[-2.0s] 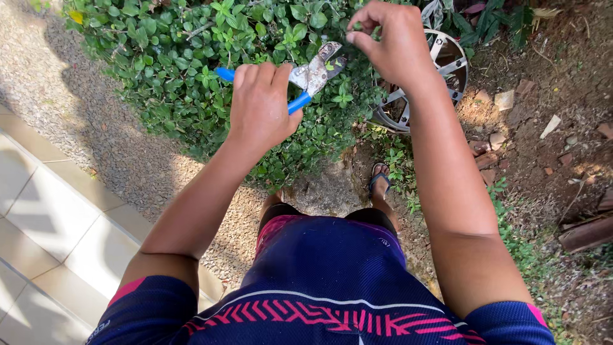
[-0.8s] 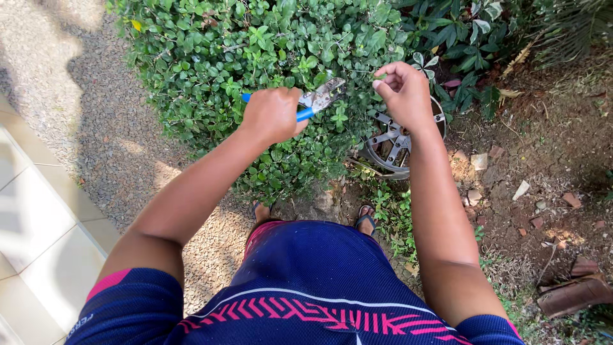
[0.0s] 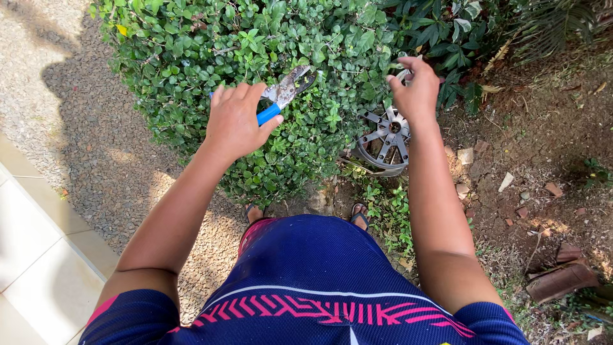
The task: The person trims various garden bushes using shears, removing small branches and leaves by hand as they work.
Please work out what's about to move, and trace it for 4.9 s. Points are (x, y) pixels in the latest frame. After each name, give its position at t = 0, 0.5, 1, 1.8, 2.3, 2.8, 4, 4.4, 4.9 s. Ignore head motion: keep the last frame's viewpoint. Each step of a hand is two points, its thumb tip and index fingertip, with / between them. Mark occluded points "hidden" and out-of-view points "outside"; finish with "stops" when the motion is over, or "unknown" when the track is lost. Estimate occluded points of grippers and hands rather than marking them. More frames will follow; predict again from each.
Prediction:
blue-handled pruning shears: (274, 98) (270, 107) (307, 103) (281, 106) (270, 61) (293, 58) (260, 88) (241, 123) (219, 145)
left hand: (278, 121)/(260, 86) (270, 128)/(254, 102) (300, 120)/(290, 102) (277, 124)/(265, 107) (258, 79)/(251, 59) (280, 56)/(277, 49) (267, 116)/(252, 99) (246, 147)/(227, 118) (221, 162)/(203, 137)
right hand: (389, 80)/(400, 64) (308, 79)/(310, 67) (345, 80)/(347, 79) (374, 78)/(375, 71) (336, 49)/(335, 36) (337, 54)/(346, 45) (396, 51)/(389, 53) (322, 131)/(327, 111) (343, 107)/(342, 102)

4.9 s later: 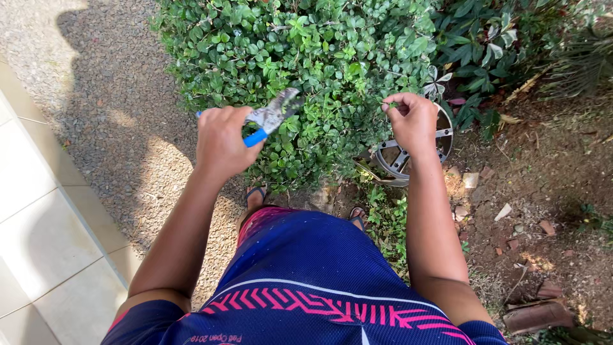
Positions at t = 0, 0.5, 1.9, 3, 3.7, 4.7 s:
blue-handled pruning shears: (262, 120) (341, 113) (246, 79) (274, 76) (320, 83) (298, 90)
left hand: (260, 138)/(248, 109) (326, 117)/(330, 105) (245, 98)/(229, 68) (266, 98)/(259, 69) (311, 96)/(301, 84) (287, 104)/(281, 86)
right hand: (388, 107)/(388, 102) (391, 112)/(393, 107) (302, 24)/(301, 14) (328, 43)/(333, 27) (370, 65)/(378, 60) (355, 66)/(364, 63)

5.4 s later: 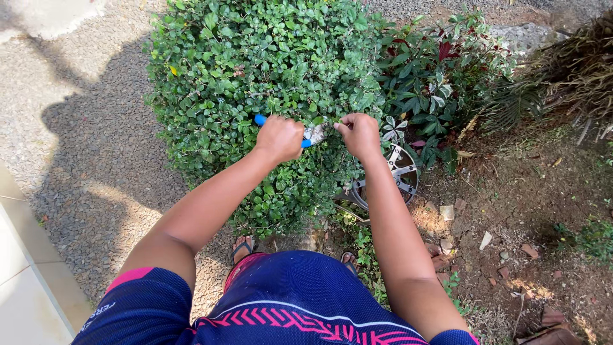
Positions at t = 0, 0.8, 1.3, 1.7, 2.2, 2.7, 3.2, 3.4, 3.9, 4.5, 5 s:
blue-handled pruning shears: (306, 134) (248, 118) (235, 130) (264, 134) (294, 133) (277, 126) (297, 127) (289, 129) (285, 132) (304, 124) (292, 134)
left hand: (293, 140)/(291, 134) (242, 141)/(232, 114) (234, 151)/(220, 122) (263, 151)/(251, 127) (291, 146)/(279, 134) (271, 143)/(263, 124) (288, 138)/(284, 122) (283, 144)/(277, 125) (278, 146)/(275, 126) (295, 135)/(291, 120) (288, 147)/(275, 138)
right hand: (336, 126)/(343, 124) (364, 114)/(354, 103) (283, 105)/(280, 90) (323, 101)/(325, 96) (335, 109)/(337, 105) (340, 111)/(342, 107) (343, 114)/(344, 111) (326, 113)/(329, 96) (313, 117)/(312, 107) (336, 119)/(341, 118) (330, 116)/(336, 117)

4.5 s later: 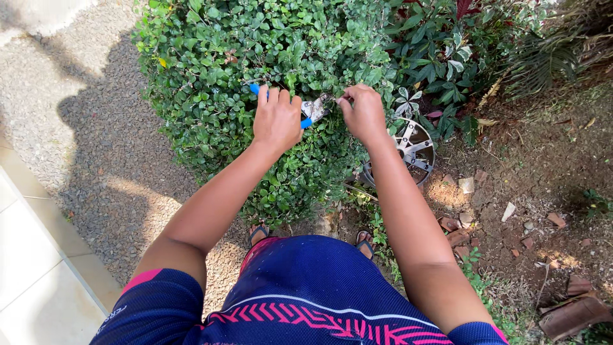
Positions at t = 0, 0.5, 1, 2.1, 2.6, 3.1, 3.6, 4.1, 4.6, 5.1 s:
blue-handled pruning shears: (306, 110) (293, 122) (275, 123) (251, 123) (249, 124) (239, 125) (230, 140) (268, 128) (280, 135) (217, 142)
left hand: (296, 122)/(291, 107) (290, 136)/(275, 127) (271, 136)/(260, 119) (250, 138)/(239, 118) (249, 138)/(236, 120) (241, 140)/(226, 121) (231, 157)/(215, 134) (265, 144)/(253, 124) (278, 148)/(264, 145) (221, 161)/(203, 147)
right hand: (340, 101)/(345, 100) (333, 98)/(339, 99) (325, 103)/(325, 101) unknown

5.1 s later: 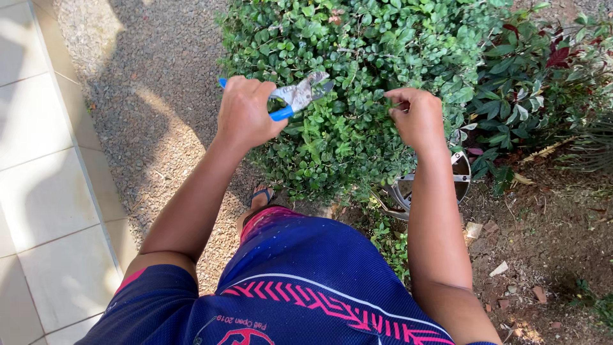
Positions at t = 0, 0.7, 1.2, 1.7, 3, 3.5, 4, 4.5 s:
blue-handled pruning shears: (287, 97) (279, 123) (311, 142) (312, 131) (326, 127) (334, 121) (303, 127) (342, 138)
left hand: (283, 117)/(273, 97) (274, 141)/(266, 115) (300, 156)/(302, 130) (305, 148)/(301, 122) (320, 139)/(317, 116) (324, 133)/(323, 109) (294, 143)/(294, 114) (330, 151)/(334, 126)
right hand: (390, 112)/(386, 96) (343, 133)/(348, 127) (360, 152)/(360, 141) (397, 125)/(397, 113) (440, 131)/(444, 125) (429, 143)/(435, 137) (369, 142)/(368, 134) (387, 132)/(394, 125)

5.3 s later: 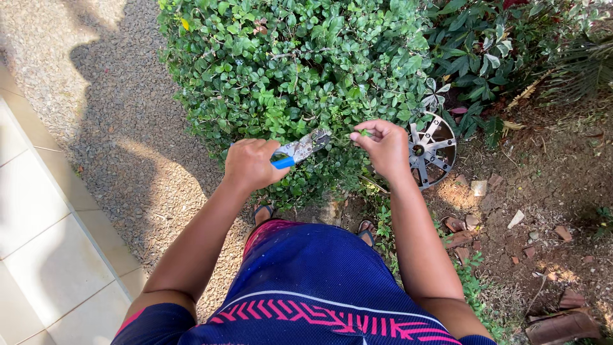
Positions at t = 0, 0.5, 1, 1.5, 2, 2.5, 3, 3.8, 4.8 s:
blue-handled pruning shears: (293, 152) (266, 129) (260, 143) (301, 127) (332, 119) (338, 123) (325, 128) (303, 118) (342, 146)
left hand: (286, 166)/(276, 148) (265, 144)/(251, 124) (260, 159)/(246, 136) (302, 147)/(288, 117) (329, 139)/(323, 105) (335, 137)/(325, 114) (316, 142)/(300, 129) (302, 133)/(291, 106) (338, 162)/(330, 145)
right hand: (354, 135)/(358, 129) (391, 120)/(402, 102) (317, 115)/(320, 111) (368, 101)/(374, 92) (389, 102)/(401, 107) (380, 107)/(393, 112) (376, 110)/(383, 113) (371, 127)/(376, 119) (384, 142)/(384, 142)

